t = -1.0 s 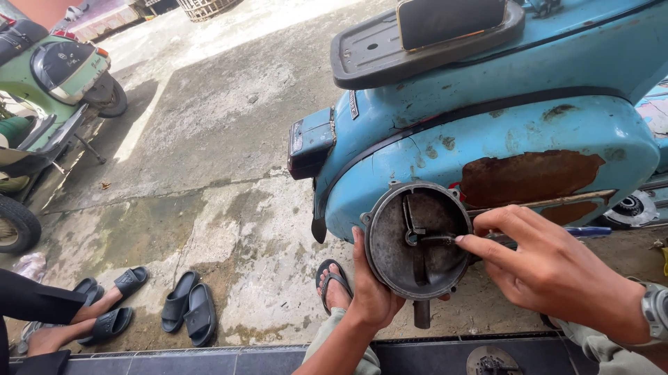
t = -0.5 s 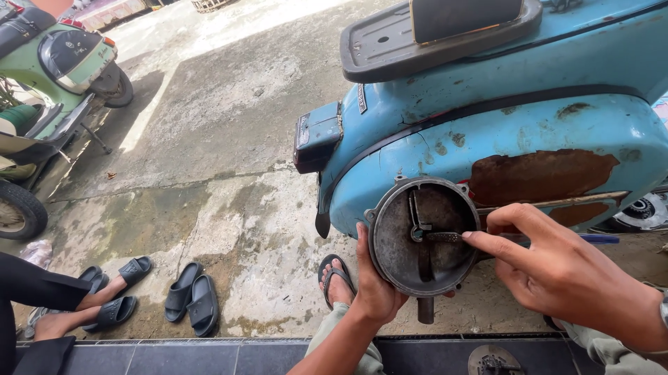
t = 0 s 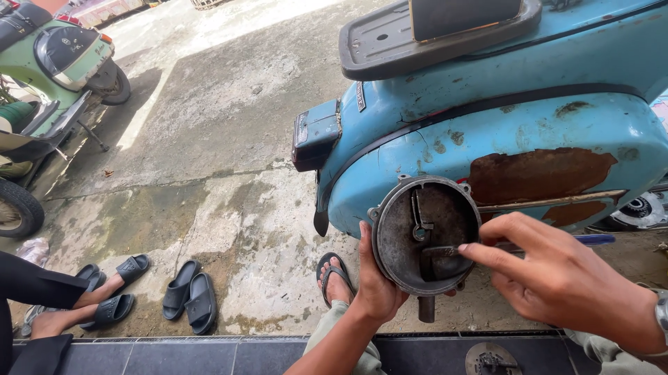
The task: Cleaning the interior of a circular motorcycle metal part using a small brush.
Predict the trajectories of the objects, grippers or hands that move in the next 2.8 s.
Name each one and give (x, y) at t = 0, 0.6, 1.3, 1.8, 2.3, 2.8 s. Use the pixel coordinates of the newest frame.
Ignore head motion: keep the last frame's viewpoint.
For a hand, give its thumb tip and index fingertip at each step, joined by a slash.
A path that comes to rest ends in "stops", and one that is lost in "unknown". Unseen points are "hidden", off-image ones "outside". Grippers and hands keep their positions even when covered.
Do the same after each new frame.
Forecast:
round metal motorcycle cover: (426, 235) (425, 236) (423, 239) (429, 251) stops
small blue-handled brush: (519, 246) (522, 236) (525, 228) (540, 222) (532, 232) (542, 222)
left hand: (363, 223)/(425, 204) (363, 228)/(421, 208) (362, 231)/(418, 207) (369, 230)/(433, 215) stops
right hand: (495, 261)/(464, 245) (497, 258)/(474, 243) (503, 251)/(480, 238) (506, 243)/(483, 225) (503, 249)/(480, 232) (506, 241)/(484, 221)

